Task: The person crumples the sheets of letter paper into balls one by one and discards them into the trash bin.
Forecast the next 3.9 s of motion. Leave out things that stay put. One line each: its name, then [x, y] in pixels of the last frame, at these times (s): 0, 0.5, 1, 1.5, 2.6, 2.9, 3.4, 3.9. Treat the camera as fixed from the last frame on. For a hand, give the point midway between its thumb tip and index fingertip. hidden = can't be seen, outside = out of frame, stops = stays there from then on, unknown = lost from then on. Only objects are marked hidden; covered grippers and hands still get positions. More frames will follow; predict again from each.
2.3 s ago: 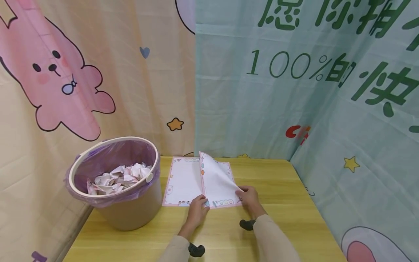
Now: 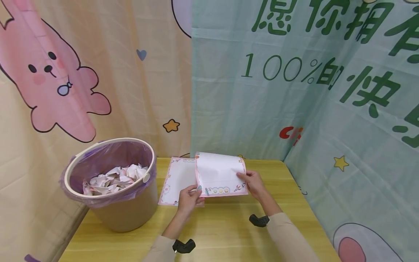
white letter paper with pink border: [221, 174] [222, 175] [220, 176] [217, 175] [204, 184] [200, 183] stops
left hand: [199, 190] [197, 193] [190, 200] [187, 195] [185, 182] [189, 180] [187, 185] [187, 186]
right hand: [235, 173] [240, 166] [243, 161] [238, 162] [218, 187] [213, 194] [212, 197] [214, 199]

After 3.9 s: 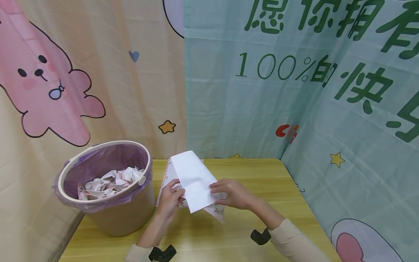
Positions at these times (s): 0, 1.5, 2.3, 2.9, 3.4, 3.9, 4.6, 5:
white letter paper with pink border: [196, 183] [202, 205] [205, 203] [206, 200] [204, 200] [205, 196] [207, 207] [203, 203]
left hand: [184, 187] [185, 196] [195, 198] [201, 200] [197, 199] stops
right hand: [211, 200] [210, 200] [215, 196] [216, 193] [213, 194] [215, 174] [211, 192] [209, 192]

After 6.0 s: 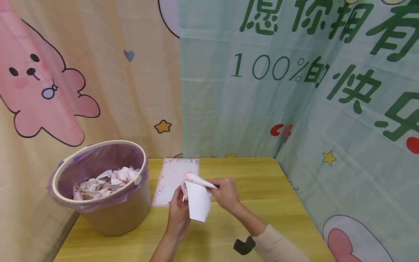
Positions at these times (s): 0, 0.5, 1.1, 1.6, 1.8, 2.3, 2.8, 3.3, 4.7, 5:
white letter paper with pink border: [198, 195] [193, 194] [190, 197] [187, 193] [187, 192] [188, 192] [195, 200] [192, 194] [195, 202] [196, 201]
left hand: [190, 191] [190, 190] [190, 191] [183, 190] [183, 189] [184, 191] [184, 204] [182, 198] [186, 200] [187, 200]
right hand: [203, 184] [196, 190] [192, 198] [194, 192] [192, 194] [193, 195] [195, 200] [198, 196] [195, 200] [195, 200]

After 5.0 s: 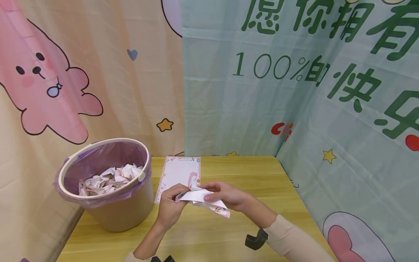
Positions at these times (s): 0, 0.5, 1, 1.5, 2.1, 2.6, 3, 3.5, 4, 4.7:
left hand: [190, 196] [188, 196] [189, 193] [188, 187] [192, 190] [194, 195] [195, 201] [193, 197] [191, 194] [184, 189]
right hand: [198, 197] [200, 198] [199, 197] [198, 196] [198, 195] [198, 196] [197, 195] [198, 194] [198, 191] [206, 193]

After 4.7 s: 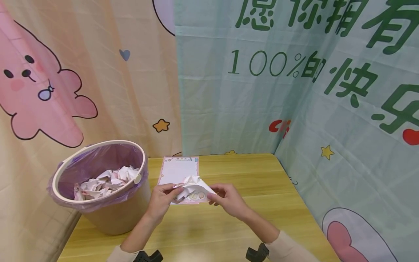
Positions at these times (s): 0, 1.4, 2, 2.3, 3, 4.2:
white letter paper with pink border: [194, 190] [195, 203] [193, 203] [193, 202] [196, 193] [198, 197]
left hand: [182, 190] [186, 201] [186, 198] [187, 196] [181, 191] [191, 197]
right hand: [204, 193] [201, 194] [198, 202] [198, 202] [203, 194] [202, 200]

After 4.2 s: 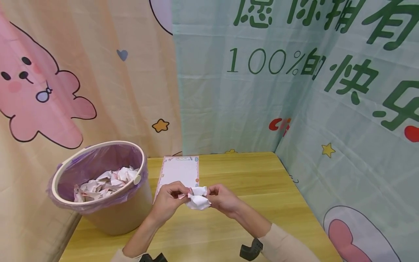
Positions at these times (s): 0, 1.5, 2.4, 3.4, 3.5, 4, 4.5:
white letter paper with pink border: [198, 197] [194, 189] [192, 194] [192, 193] [193, 192] [197, 194] [201, 199]
left hand: [191, 197] [184, 187] [181, 192] [184, 191] [182, 192] [189, 194] [195, 197]
right hand: [202, 201] [200, 187] [193, 194] [198, 195] [200, 193] [201, 196] [204, 199]

